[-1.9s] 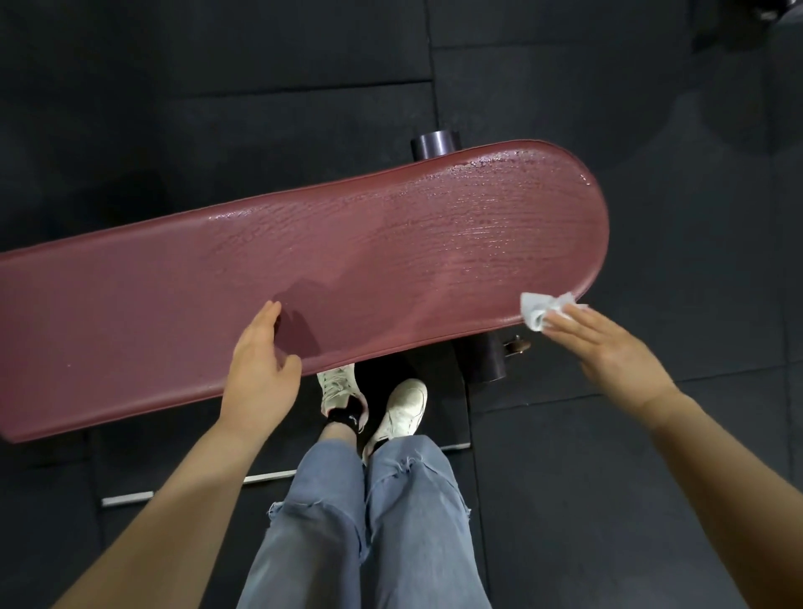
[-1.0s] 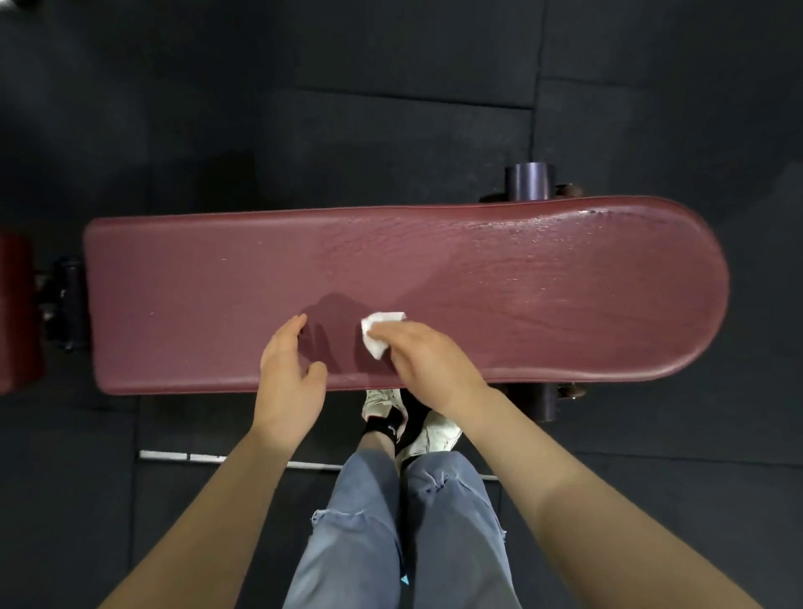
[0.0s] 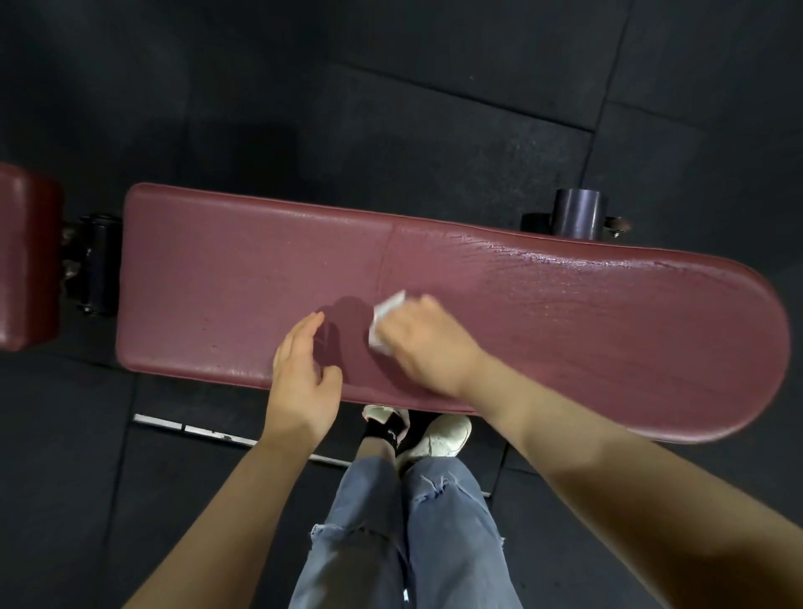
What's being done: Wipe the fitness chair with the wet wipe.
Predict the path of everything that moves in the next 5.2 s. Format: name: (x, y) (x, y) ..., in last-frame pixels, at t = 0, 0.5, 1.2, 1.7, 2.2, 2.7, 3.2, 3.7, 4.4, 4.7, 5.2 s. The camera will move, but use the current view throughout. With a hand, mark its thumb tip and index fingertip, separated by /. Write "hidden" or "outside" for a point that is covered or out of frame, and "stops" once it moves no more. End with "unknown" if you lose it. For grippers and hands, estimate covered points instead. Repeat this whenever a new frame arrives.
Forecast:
white wet wipe: (385, 320) (442, 222) (479, 327) (524, 232) (553, 239) (594, 264) (640, 319) (676, 354) (714, 251) (729, 407) (763, 412)
left hand: (322, 371)/(317, 313) (347, 370)/(354, 312) (405, 370)/(421, 313) (426, 366)/(440, 311) (455, 365)/(475, 312) (496, 355)/(519, 310) (546, 348)/(582, 310) (565, 355)/(606, 322) (568, 359)/(612, 330) (583, 380)/(628, 338) (586, 378)/(632, 340)
right hand: (397, 342)/(391, 343) (460, 225)/(453, 222) (484, 362)/(482, 349) (533, 255)/(532, 241) (558, 257)/(563, 246) (589, 290)/(593, 278) (631, 341)/(638, 330) (667, 371)/(671, 364) (708, 276)/(712, 263) (722, 417)/(718, 414) (768, 422)/(758, 417)

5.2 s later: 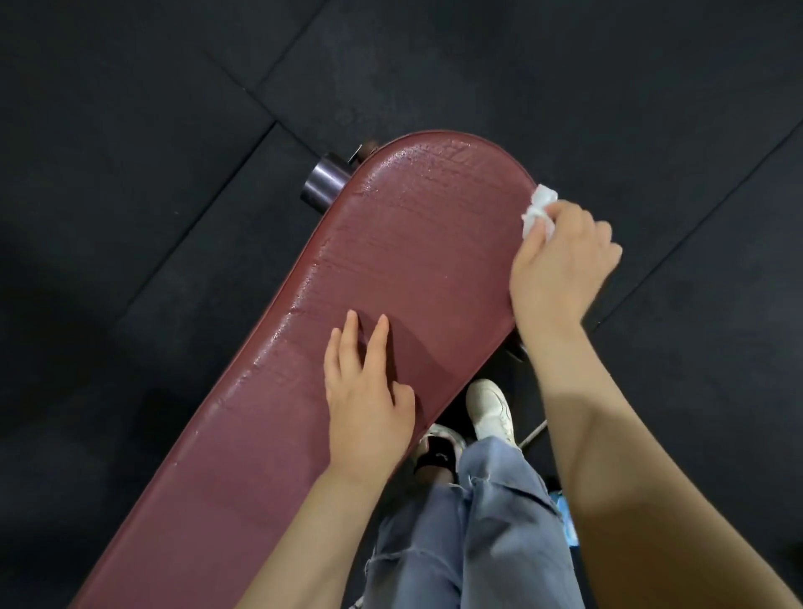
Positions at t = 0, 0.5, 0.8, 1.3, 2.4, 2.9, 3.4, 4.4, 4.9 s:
white wet wipe: (540, 211) (493, 146) (556, 245) (486, 359) outside (192, 608) (180, 469) (200, 479) (129, 598)
left hand: (392, 383)/(381, 315) (382, 378)/(374, 321) (371, 397)/(353, 337) (350, 551)/(311, 483) outside outside outside outside outside
right hand: (547, 219)/(546, 215) (510, 164)/(514, 154) (552, 244)/(564, 259) (488, 348)/(491, 347) outside (176, 594)/(186, 598) (163, 475)/(189, 451) (207, 499)/(225, 480) (149, 608)/(142, 601)

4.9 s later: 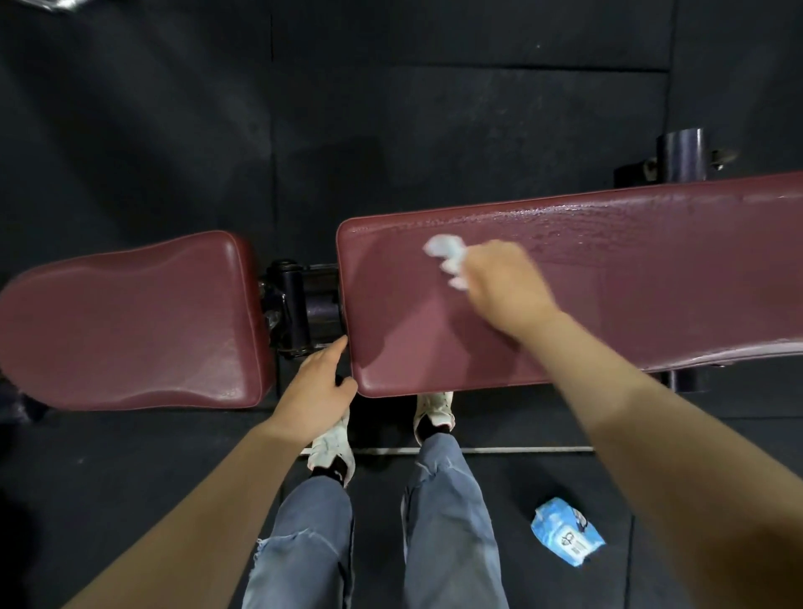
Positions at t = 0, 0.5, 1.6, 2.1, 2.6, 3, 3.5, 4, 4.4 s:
white wet wipe: (448, 257) (400, 271) (588, 320) (520, 304) (355, 365) (562, 354) (507, 371) (457, 372) (346, 379)
left hand: (349, 378)/(351, 330) (336, 384)/(348, 335) (343, 408)/(356, 361) (334, 417)/(347, 371) (324, 416)/(329, 372) (336, 415)/(342, 373) (334, 419)/(351, 378) (321, 410)/(336, 375) (306, 402)/(316, 365)
right hand: (460, 281)/(449, 270) (412, 301)/(416, 278) (622, 353)/(628, 360) (529, 322)/(533, 297) (378, 382)/(374, 371) (558, 369)/(559, 371) (524, 384)/(523, 378) (446, 390)/(449, 385) (361, 410)/(355, 398)

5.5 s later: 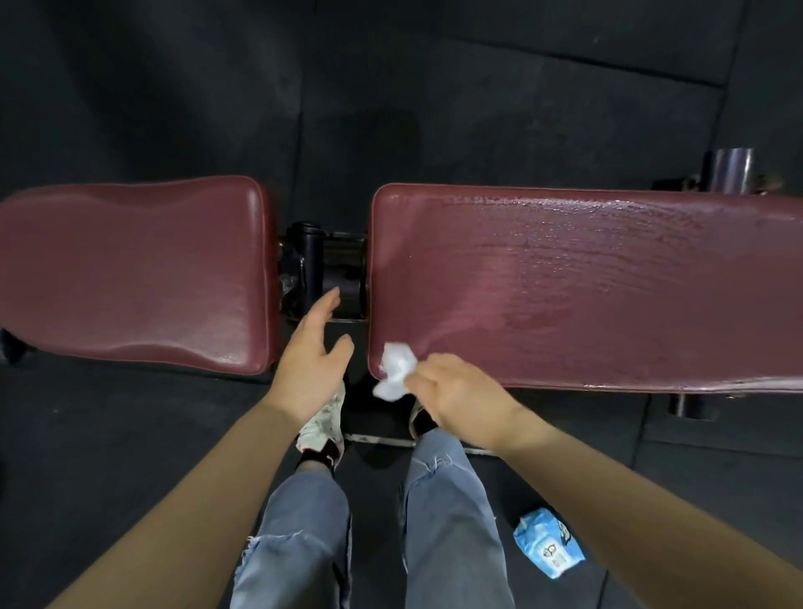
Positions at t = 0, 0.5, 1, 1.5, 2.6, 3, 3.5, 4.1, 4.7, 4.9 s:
white wet wipe: (395, 370) (424, 268) (450, 199) (484, 276) (568, 356) (595, 209) (622, 199) (671, 217) (690, 385) (792, 374)
left hand: (342, 338)/(336, 288) (377, 335)/(379, 280) (392, 335)/(402, 278) (430, 330)/(445, 273) (492, 325)/(524, 274) (519, 307)/(553, 261) (542, 308)/(577, 264) (548, 313)/(576, 266) (574, 300)/(595, 254) (626, 308)/(649, 249)
right hand: (435, 399)/(427, 396) (454, 295)/(451, 296) (475, 194)/(472, 185) (487, 286)/(492, 277) (582, 371)/(583, 365) (611, 221)/(618, 212) (623, 210)/(647, 189) (665, 232)/(687, 216) (716, 400)/(710, 400) outside

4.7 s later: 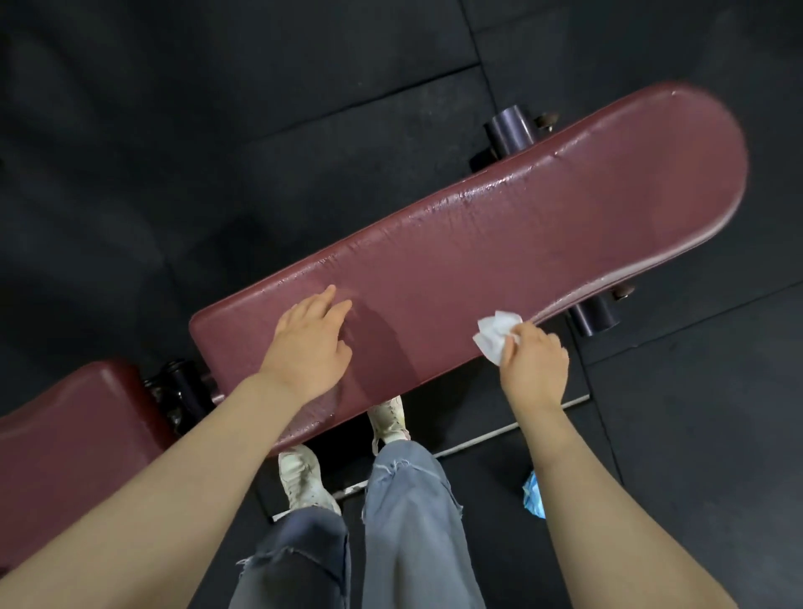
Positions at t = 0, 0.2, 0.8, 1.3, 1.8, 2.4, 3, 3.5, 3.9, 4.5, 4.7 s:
white wet wipe: (496, 337) (510, 310) hidden hidden hidden outside outside outside outside outside (46, 420)
right hand: (515, 340)/(516, 339) (522, 306)/(521, 305) unknown

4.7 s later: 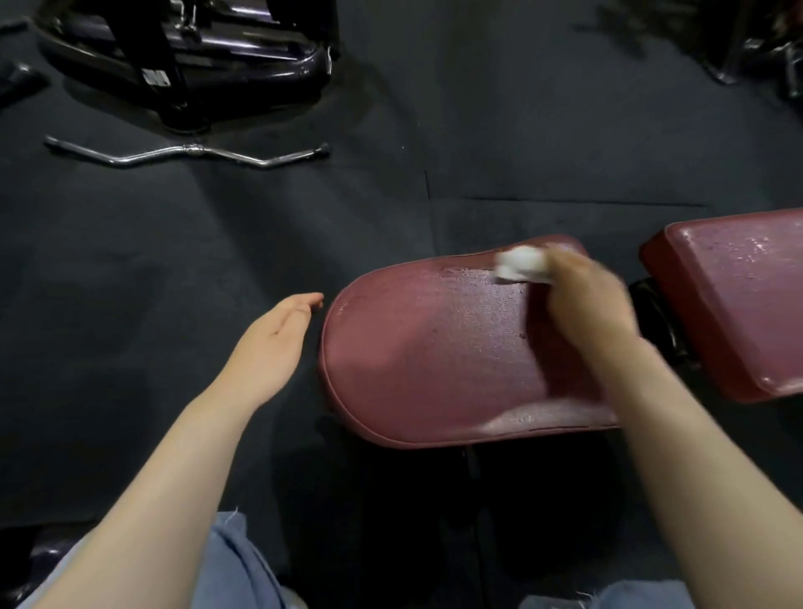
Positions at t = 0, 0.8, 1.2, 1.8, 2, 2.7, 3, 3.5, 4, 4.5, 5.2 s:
white wet wipe: (522, 264) (562, 287) (336, 355) (355, 348) (421, 351) (558, 361) (379, 384) (622, 393) (404, 399) (346, 315) (389, 355)
left hand: (299, 302)/(324, 291) (306, 295)/(344, 291) (297, 290)/(342, 292) (306, 300)/(348, 298) (315, 300)/(349, 294) (318, 305)/(346, 287) (347, 313)/(359, 284) (355, 332)/(362, 292) (333, 310)/(357, 284) (273, 296)/(307, 272) (323, 301)/(353, 278)
right hand: (566, 287)/(535, 257) (580, 311)/(585, 286) (358, 371)/(346, 355) (363, 379)/(349, 372) (430, 373)/(407, 358) (582, 379)/(565, 365) (397, 425)/(380, 388) (644, 415)/(645, 417) (402, 441)/(398, 440) (347, 309)/(356, 312) (428, 369)/(419, 344)

